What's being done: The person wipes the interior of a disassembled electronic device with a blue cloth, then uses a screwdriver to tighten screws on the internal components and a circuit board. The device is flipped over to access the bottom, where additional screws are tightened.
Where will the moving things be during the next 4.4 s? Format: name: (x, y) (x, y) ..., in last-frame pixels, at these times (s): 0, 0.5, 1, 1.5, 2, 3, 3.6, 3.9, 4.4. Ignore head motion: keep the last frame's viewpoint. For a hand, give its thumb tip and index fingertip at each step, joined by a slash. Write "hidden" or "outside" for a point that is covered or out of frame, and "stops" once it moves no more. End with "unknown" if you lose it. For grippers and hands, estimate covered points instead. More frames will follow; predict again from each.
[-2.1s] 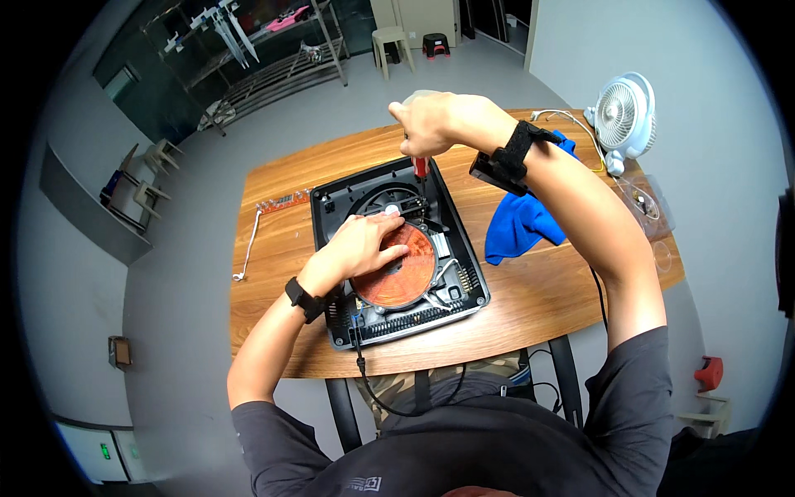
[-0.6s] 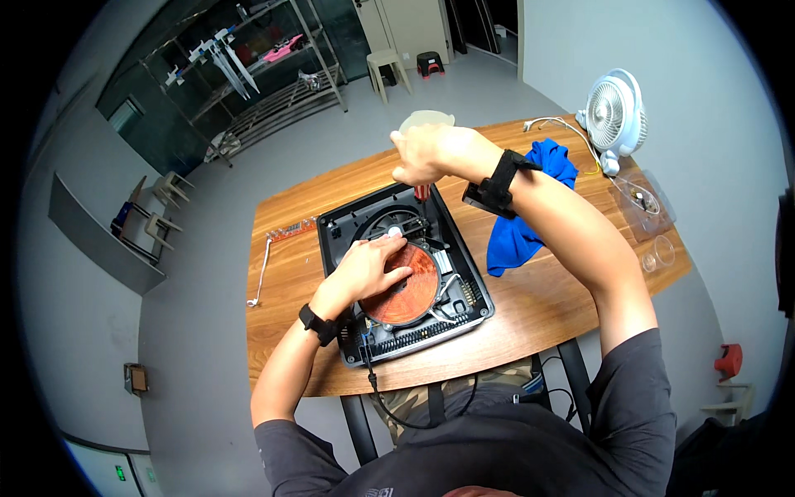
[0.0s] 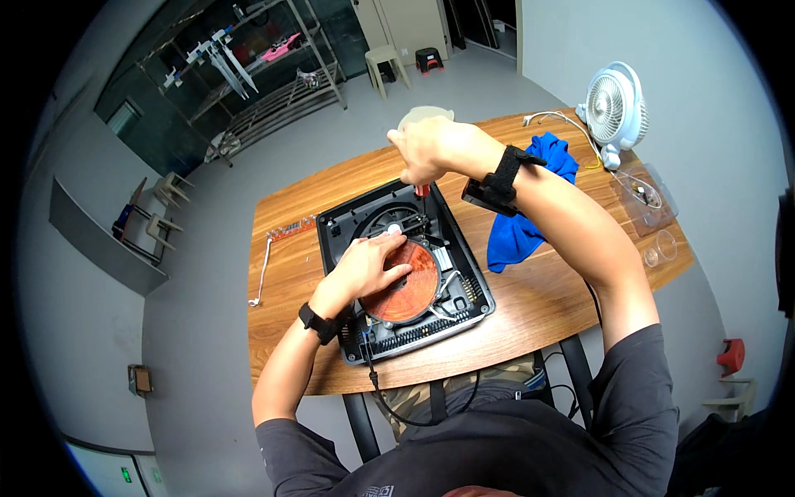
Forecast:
right hand: (406, 164)/(416, 155) (394, 175)/(400, 152) (401, 172)/(418, 165) (400, 170)/(412, 156) (398, 172)/(402, 151) (393, 173)/(401, 159) (393, 175)/(402, 159) (395, 174)/(402, 160) (406, 177)/(411, 161)

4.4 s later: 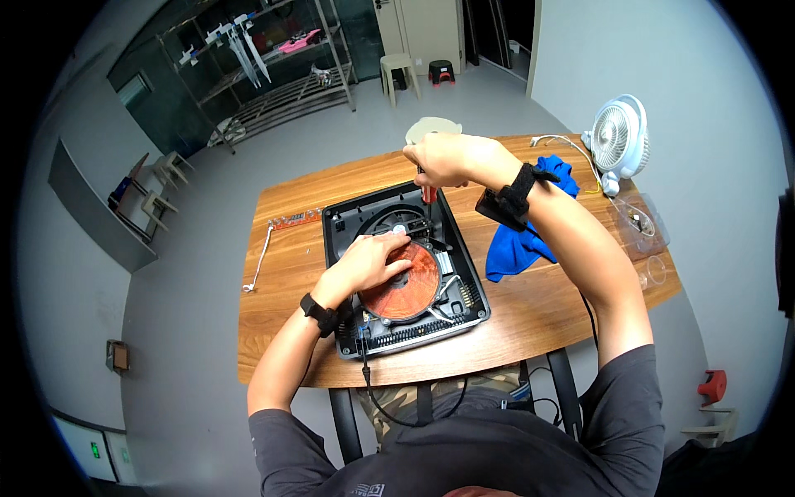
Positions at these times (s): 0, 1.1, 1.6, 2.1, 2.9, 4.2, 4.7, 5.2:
red flag-patterned screwdriver: (429, 194) (430, 195) (430, 195) (429, 193) (390, 194) (376, 213) stops
left hand: (409, 263)/(406, 241) (309, 251)/(306, 245) (307, 251)/(309, 247) (303, 244)/(302, 242) (354, 243)/(351, 243) (358, 250)/(359, 246) (364, 255)/(358, 254) (364, 256)/(355, 249)
right hand: (420, 180)/(426, 165) (419, 179)/(423, 159) (419, 177)/(424, 160) (415, 180)/(429, 164) (386, 173)/(396, 155) (377, 199)/(385, 179) (378, 202)/(387, 181) (385, 199)/(394, 178)

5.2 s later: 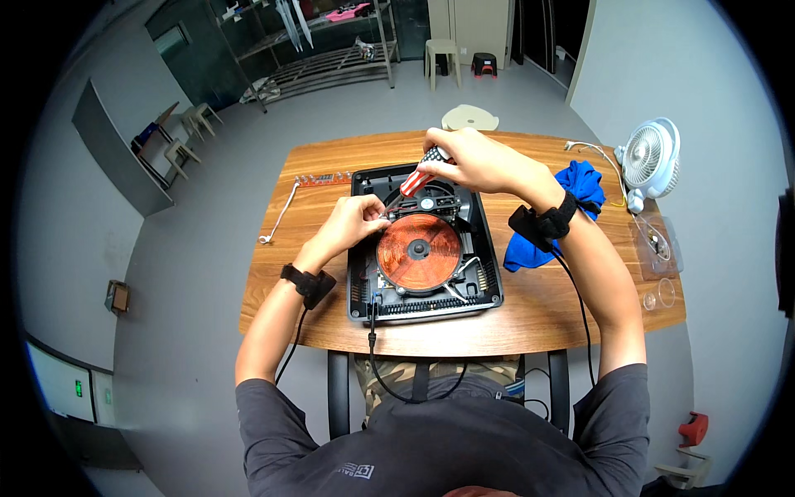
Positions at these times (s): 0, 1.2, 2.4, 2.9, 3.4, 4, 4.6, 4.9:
red flag-patterned screwdriver: (414, 183) (412, 173) (393, 178) (398, 171) (394, 174) (397, 173) (395, 176) (397, 181)
right hand: (421, 169)/(432, 152) (413, 163)/(428, 146) (380, 166)/(395, 146) (380, 150)/(406, 139) (374, 150)/(398, 141) (381, 151)/(406, 149) (378, 162)/(383, 148) (382, 166)/(394, 146)

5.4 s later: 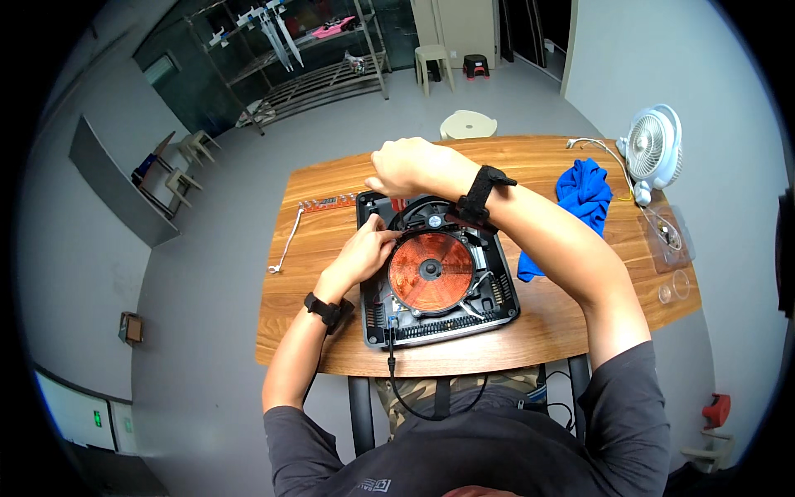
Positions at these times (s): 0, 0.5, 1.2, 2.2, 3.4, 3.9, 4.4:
right hand: (373, 186)/(384, 168) (375, 186)/(385, 170) (379, 183)/(380, 164) (386, 183)/(393, 164) stops

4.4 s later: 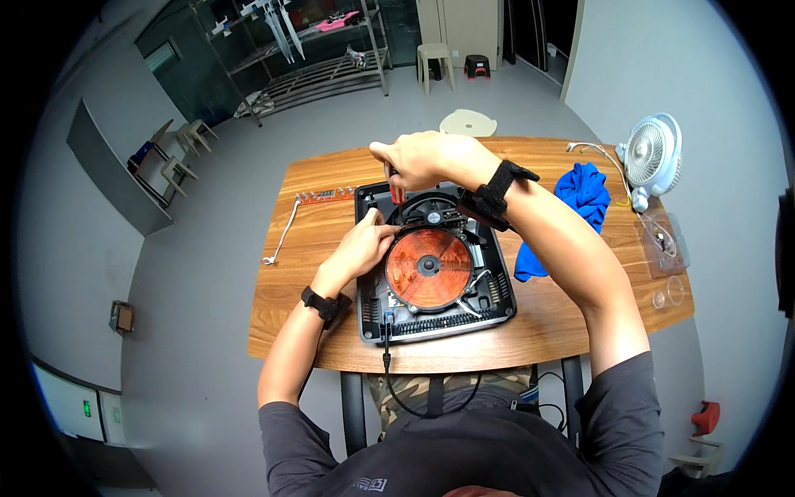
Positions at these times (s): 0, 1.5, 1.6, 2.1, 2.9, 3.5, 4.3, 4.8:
red flag-patterned screwdriver: (397, 193) (402, 195) (402, 195) (403, 174) (526, 192) (525, 224) (530, 229) (529, 235)
left hand: (391, 239)/(397, 229) (390, 239)/(396, 229) (390, 239)/(397, 229) (388, 241)/(393, 228) (383, 234)/(386, 225) (340, 233)/(339, 229) (327, 202)/(332, 185) (333, 198)/(338, 194)
right hand: (387, 179)/(391, 158) (388, 189)/(406, 174) (387, 188)/(406, 174) (392, 160)/(417, 146) (527, 185)/(543, 188) (528, 236)/(546, 234) (534, 244)/(556, 240) (531, 228)/(551, 226)

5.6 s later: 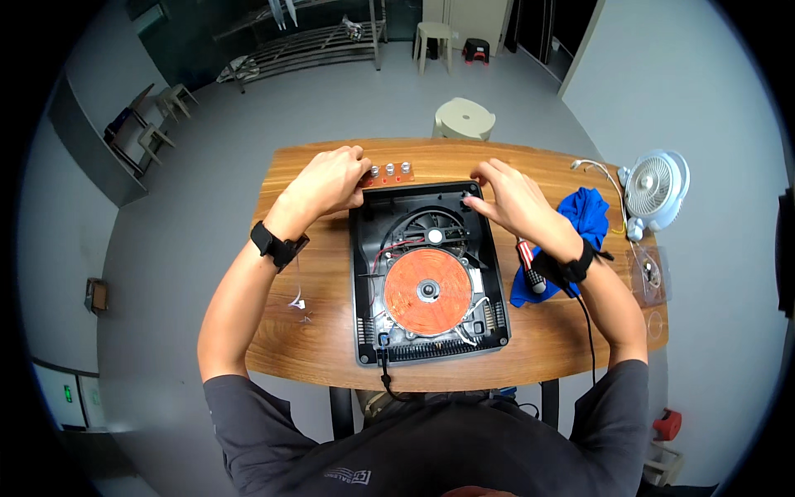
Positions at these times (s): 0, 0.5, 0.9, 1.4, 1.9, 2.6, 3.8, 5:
long orange circuit board with white cable: (361, 178) (430, 193) (422, 197) (422, 200) (417, 202) stops
left hand: (353, 186)/(357, 174) (422, 204)/(427, 188) (419, 210)/(428, 191) (418, 207)/(423, 191) (359, 219)/(364, 196) (362, 219)/(364, 199) (340, 218)/(345, 193) (328, 216)/(327, 214)
right hand: (470, 202)/(479, 178) (469, 205)/(465, 180) (464, 208)/(459, 188) stops

